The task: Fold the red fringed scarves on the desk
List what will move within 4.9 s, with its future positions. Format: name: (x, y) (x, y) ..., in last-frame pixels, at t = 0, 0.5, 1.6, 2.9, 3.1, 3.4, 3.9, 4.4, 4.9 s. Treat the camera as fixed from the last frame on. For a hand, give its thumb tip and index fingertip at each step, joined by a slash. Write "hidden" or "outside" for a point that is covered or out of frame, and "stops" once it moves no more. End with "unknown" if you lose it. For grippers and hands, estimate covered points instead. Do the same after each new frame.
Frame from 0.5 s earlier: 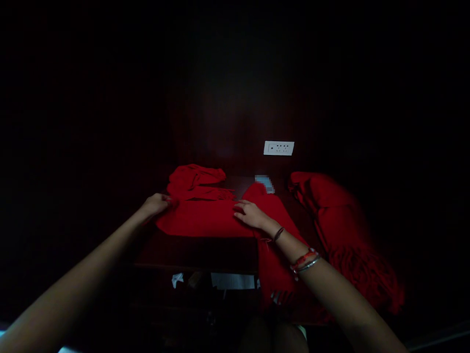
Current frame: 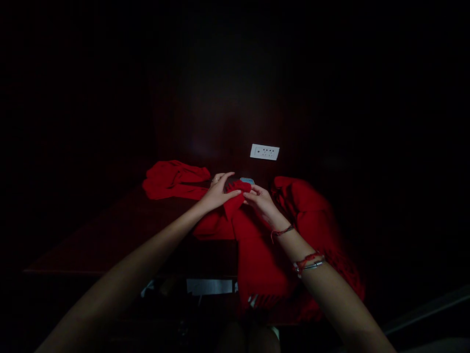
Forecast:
red fringed scarf: (244, 227) (248, 229) (225, 224) (223, 231) (223, 227) stops
left hand: (239, 193)/(236, 177) (228, 175)/(233, 169) (201, 195)/(209, 192) (217, 190)/(218, 186) (214, 184)/(214, 179) (224, 193)/(224, 187) (223, 196)/(225, 187) (201, 191)/(203, 187) (205, 192)/(209, 188)
right hand: (244, 194)/(243, 186) (252, 221)/(257, 207) (224, 201)/(218, 199) (221, 196)/(221, 191) (230, 193)/(230, 191) (231, 192)/(232, 185) (224, 192)/(223, 186) (223, 203)/(215, 199) (225, 202)/(222, 202)

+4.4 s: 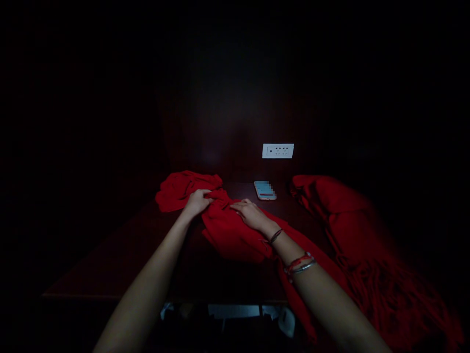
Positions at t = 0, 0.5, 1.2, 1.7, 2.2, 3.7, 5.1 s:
red fringed scarf: (242, 235) (244, 236) (247, 240) (250, 241) (256, 239) (272, 244) (266, 256)
left hand: (213, 199)/(216, 195) (218, 199)/(222, 195) (229, 206)/(229, 203) (236, 212)/(239, 196) (236, 209)/(234, 206) (232, 204)/(233, 199) (244, 211)/(246, 197)
right hand: (238, 210)/(229, 206) (240, 209)/(237, 210) (241, 205)/(238, 206) (241, 202)/(240, 199) (252, 208)/(247, 206) (264, 212)/(260, 209) (253, 218)/(248, 215)

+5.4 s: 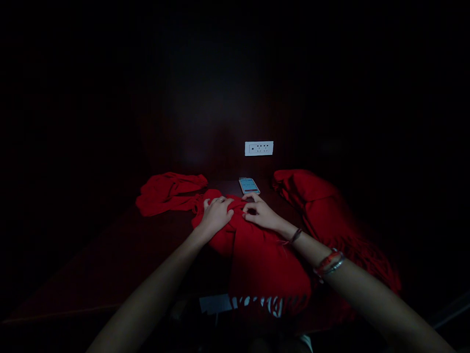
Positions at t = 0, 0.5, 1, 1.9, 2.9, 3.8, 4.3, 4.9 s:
red fringed scarf: (251, 249) (259, 246) (272, 237) (269, 236) (267, 235) (266, 232) (268, 238) (264, 238)
left hand: (231, 210)/(233, 201) (234, 193)/(239, 192) (227, 200)/(229, 199) (228, 204)/(231, 203) (234, 196)/(234, 197) (232, 187)/(231, 192) (241, 200)/(239, 202) (242, 205)/(243, 209)
right hand: (245, 215)/(245, 217) (266, 206)/(264, 208) (312, 228)/(314, 232) (302, 233)/(301, 229) (253, 208)/(250, 199) (247, 192)/(244, 190) (264, 215)/(265, 209) (271, 236)/(267, 232)

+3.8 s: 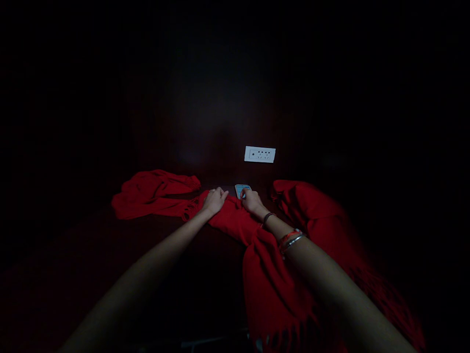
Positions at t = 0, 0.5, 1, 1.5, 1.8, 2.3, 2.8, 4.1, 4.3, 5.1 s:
red fringed scarf: (261, 250) (265, 260) (261, 262) (262, 265) (266, 266) (264, 267) (261, 265) (242, 258) (243, 261) (244, 269)
left hand: (228, 194)/(226, 199) (237, 211)/(233, 213) (238, 218)/(238, 222) (251, 251)/(257, 245) (256, 255)/(254, 251) (247, 247)/(250, 247) (255, 264)/(249, 255) (225, 222)/(223, 221) (227, 231)/(221, 226) (227, 265)/(220, 240)
right hand: (244, 201)/(241, 199) (262, 232)/(263, 225) (270, 262)/(265, 255) (272, 298)/(267, 273) (296, 241)/(286, 238) (283, 266)/(280, 258) (265, 233)/(260, 237) unknown

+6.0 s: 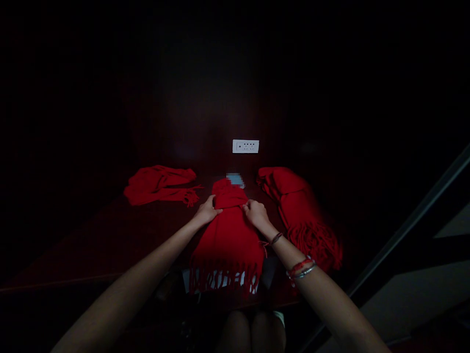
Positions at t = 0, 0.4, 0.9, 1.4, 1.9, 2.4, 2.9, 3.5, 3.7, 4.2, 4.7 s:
red fringed scarf: (229, 231) (230, 226) stops
left hand: (223, 209)/(216, 195) (216, 205)/(214, 194) (220, 203)/(220, 193) (220, 204)/(212, 192) (214, 228)/(208, 203) (205, 225)/(207, 213) (204, 221)/(210, 211) (220, 244)/(221, 240) (216, 239)/(219, 239) (226, 234)/(221, 240) (211, 244)/(224, 245)
right hand: (244, 205)/(244, 209) (244, 197)/(243, 201) (245, 196)/(244, 199) (244, 213)/(249, 216) (248, 225)/(251, 204) (256, 228)/(254, 212) (253, 229)/(249, 213) (233, 246)/(231, 242) (236, 234)/(231, 237) (236, 247)/(226, 238) (255, 247)/(249, 262)

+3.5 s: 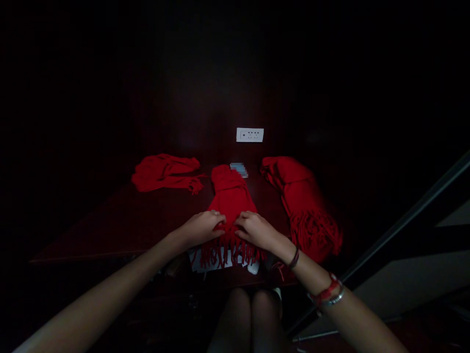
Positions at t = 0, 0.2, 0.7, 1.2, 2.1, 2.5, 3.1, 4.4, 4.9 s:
red fringed scarf: (231, 208) (231, 208) (232, 208) (232, 209) (236, 214) (235, 215) (232, 214) (223, 214) (224, 215)
left hand: (223, 229)/(225, 226) (220, 225)/(223, 225) (229, 220)/(225, 225) (215, 229)/(228, 230) (220, 182)/(219, 183) (213, 178)/(213, 180) (212, 177)/(213, 178) (214, 179)/(209, 179) (204, 176)/(203, 177)
right hand: (236, 231)/(234, 227) (239, 220)/(234, 223) (239, 232)/(229, 223) (257, 233)/(251, 246) (241, 190)/(240, 182) (229, 193)/(229, 175) (224, 198)/(225, 173) (220, 195)/(216, 196) (222, 200)/(224, 201)

